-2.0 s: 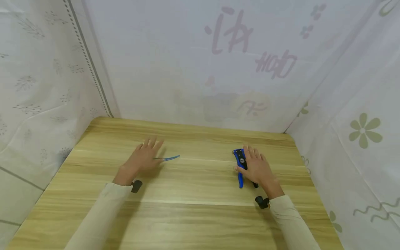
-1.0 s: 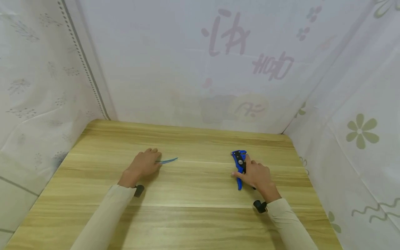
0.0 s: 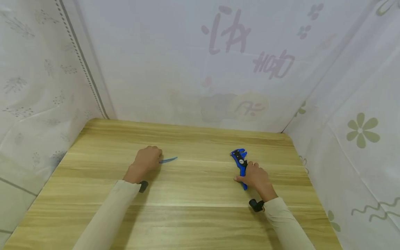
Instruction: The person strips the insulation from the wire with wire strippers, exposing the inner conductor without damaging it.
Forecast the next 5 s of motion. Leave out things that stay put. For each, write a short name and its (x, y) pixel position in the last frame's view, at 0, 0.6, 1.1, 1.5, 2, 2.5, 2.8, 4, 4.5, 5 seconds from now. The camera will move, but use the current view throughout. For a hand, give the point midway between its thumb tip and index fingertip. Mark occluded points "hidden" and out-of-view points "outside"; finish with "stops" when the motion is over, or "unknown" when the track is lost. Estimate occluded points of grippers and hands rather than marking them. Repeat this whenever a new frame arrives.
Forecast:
blue and black wire stripper: (242, 165) (243, 164) (245, 161) (248, 159) (247, 159) (246, 159) (241, 160) (222, 157) (216, 157) (215, 157)
green wire: (162, 160) (160, 160) (161, 156) (161, 151) (161, 148) (160, 147) (160, 147) (169, 146) (171, 146) (174, 146)
left hand: (153, 161) (152, 162) (150, 159) (151, 153) (153, 150) (154, 150) (155, 149) (170, 147) (175, 148) (180, 148)
right hand: (238, 172) (240, 174) (246, 171) (249, 168) (246, 167) (243, 168) (236, 169) (214, 168) (207, 167) (205, 167)

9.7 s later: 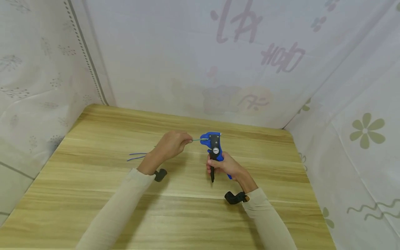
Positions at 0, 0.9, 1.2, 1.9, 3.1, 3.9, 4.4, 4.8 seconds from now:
green wire: (183, 141) (183, 141) (182, 141) (182, 141) (182, 142) (174, 139) stops

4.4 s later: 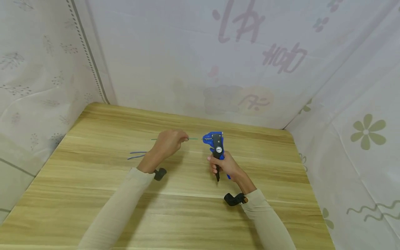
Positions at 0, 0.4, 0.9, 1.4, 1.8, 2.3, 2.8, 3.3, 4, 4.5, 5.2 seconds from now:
green wire: (176, 139) (176, 139) (176, 139) (174, 139) (173, 139) (171, 139) (166, 138) (162, 141) stops
left hand: (183, 140) (183, 140) (182, 140) (181, 140) (180, 140) (177, 140) (172, 139) (166, 141) stops

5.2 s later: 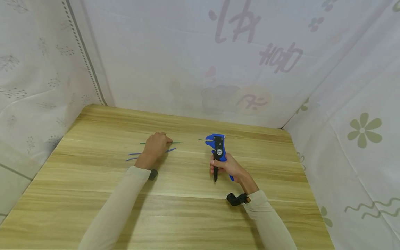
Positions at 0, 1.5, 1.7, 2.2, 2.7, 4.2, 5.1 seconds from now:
blue wire: (139, 153) (154, 150) (153, 149) (157, 146) (163, 144) (178, 143) (179, 142)
left hand: (166, 144) (156, 152) (155, 150) (163, 144) (170, 142) (184, 143) (185, 142)

